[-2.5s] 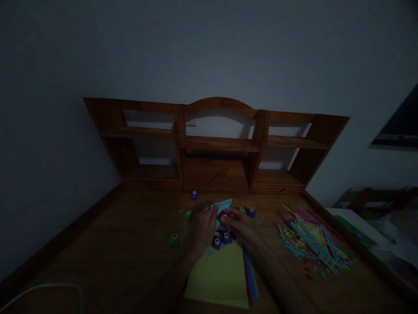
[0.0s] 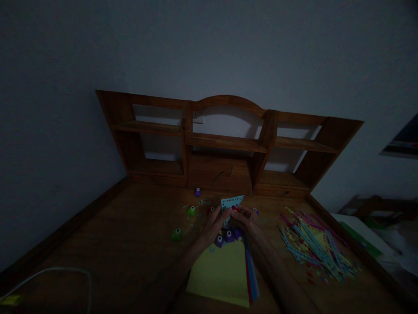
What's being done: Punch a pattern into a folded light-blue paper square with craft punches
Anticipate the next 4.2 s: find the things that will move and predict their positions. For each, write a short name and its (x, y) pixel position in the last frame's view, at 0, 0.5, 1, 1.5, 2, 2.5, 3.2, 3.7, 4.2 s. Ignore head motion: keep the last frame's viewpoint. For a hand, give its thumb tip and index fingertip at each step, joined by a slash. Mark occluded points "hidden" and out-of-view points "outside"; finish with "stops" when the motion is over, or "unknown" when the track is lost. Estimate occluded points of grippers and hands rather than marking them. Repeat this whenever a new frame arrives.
left hand: (230, 210)/(233, 207) (228, 210)/(230, 215) (224, 206)/(225, 212) (223, 206)/(224, 214) (224, 207)/(223, 215) (225, 207)/(224, 215) (226, 209)/(226, 216) (232, 211)/(233, 205) (235, 220)/(236, 214)

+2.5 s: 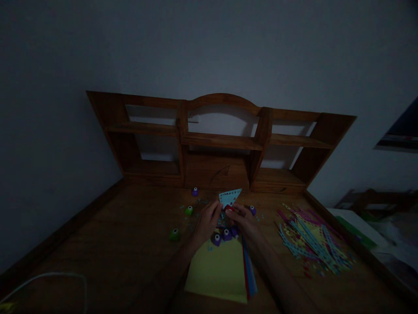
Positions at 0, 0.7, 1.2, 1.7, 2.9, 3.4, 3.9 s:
left hand: (222, 206)/(221, 213) (223, 207)/(223, 214) (229, 210)/(229, 204) (232, 218)/(233, 212) stops

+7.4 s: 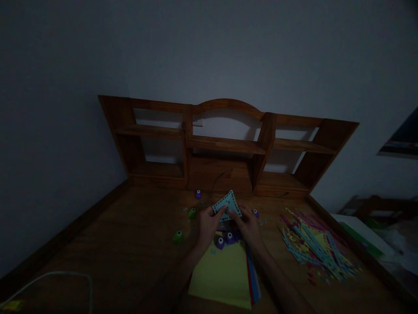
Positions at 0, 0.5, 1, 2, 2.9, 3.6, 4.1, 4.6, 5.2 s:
light-blue paper square: (228, 207) (229, 205) (233, 213) (233, 219) (228, 209) (221, 204) (222, 205) (225, 208) (229, 209)
red craft punch: hidden hidden hidden hidden hidden (246, 220) (246, 219) (249, 209) (244, 213)
left hand: (225, 207)/(224, 209) (221, 205)/(223, 210) (223, 211)/(229, 209) (232, 214)/(230, 213) (214, 197)/(218, 193) (223, 205)/(223, 204) (224, 206)/(225, 209) (229, 210)/(226, 212) (231, 211)/(230, 216)
right hand: (233, 213)/(231, 210) (239, 210)/(238, 215) (246, 209)/(243, 209) (236, 212)/(236, 211) unknown

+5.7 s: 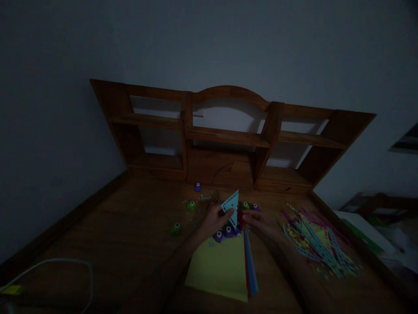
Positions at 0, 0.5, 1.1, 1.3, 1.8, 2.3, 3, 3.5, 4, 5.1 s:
left hand: (232, 211)/(233, 213) (233, 211)/(233, 215) (235, 213)/(237, 214) (235, 212)/(236, 215) (236, 213)/(237, 217) (237, 213)/(238, 216) (247, 224)/(246, 220) (245, 222)/(246, 218) (236, 209)/(240, 211) (226, 201)/(226, 209)
right hand: (244, 218)/(239, 216) (245, 217)/(240, 217) (241, 222)/(239, 225) (240, 224)/(239, 227) (239, 227)/(235, 221) (239, 223)/(236, 221) (240, 221)/(237, 216) (239, 220)/(238, 217) (238, 222)/(237, 220) (242, 215)/(240, 218)

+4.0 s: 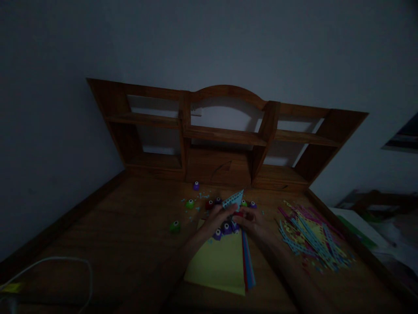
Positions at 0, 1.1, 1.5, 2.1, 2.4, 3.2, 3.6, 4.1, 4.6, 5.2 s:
light-blue paper square: (234, 201) (225, 200) (230, 209) (230, 212) (230, 213) (230, 216) stops
red craft punch: (238, 215) (240, 211) (241, 206) (241, 208) (241, 209) (239, 209) (239, 209) (240, 209) (240, 210) (236, 214)
left hand: (234, 206)/(237, 208) (224, 199)/(224, 207) (231, 205)/(230, 209) (232, 208)/(231, 212) (232, 208)/(231, 212) (234, 212)/(234, 216) (234, 211)/(233, 215) (235, 212)/(234, 215) (235, 213)/(234, 218) (241, 218)/(243, 215)
right hand: (236, 219)/(235, 217) (240, 212)/(237, 215) (246, 204)/(242, 210) (242, 207)/(239, 210) (243, 207)/(239, 211) (240, 209)/(240, 214) (240, 209)/(240, 214) (240, 208)/(241, 214) (240, 210)/(242, 214) (235, 216)/(235, 216)

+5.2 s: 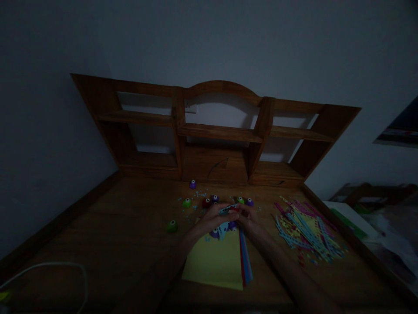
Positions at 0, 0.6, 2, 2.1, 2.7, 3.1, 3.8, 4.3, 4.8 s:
light-blue paper square: (226, 215) (225, 216) (221, 201) (220, 200) (219, 197) (222, 198) (236, 201) (236, 198) (232, 199)
red craft punch: (233, 211) (233, 212) (241, 204) (243, 205) (247, 207) (248, 206) hidden hidden hidden
left hand: (238, 215)/(240, 212) (238, 215)/(239, 210) (220, 196)/(220, 200) (218, 195)/(219, 198) (216, 194)/(213, 192) (221, 196)/(219, 194) (227, 202)/(226, 203) (225, 200)/(224, 200) (224, 199)/(223, 198)
right hand: (232, 213)/(232, 213) (233, 214)/(233, 214) (240, 205)/(241, 201) (240, 208)/(241, 203) (240, 207)/(239, 204) (239, 209)/(243, 193) (246, 200)/(244, 201) (248, 199)/(247, 200) (246, 201)/(244, 197)

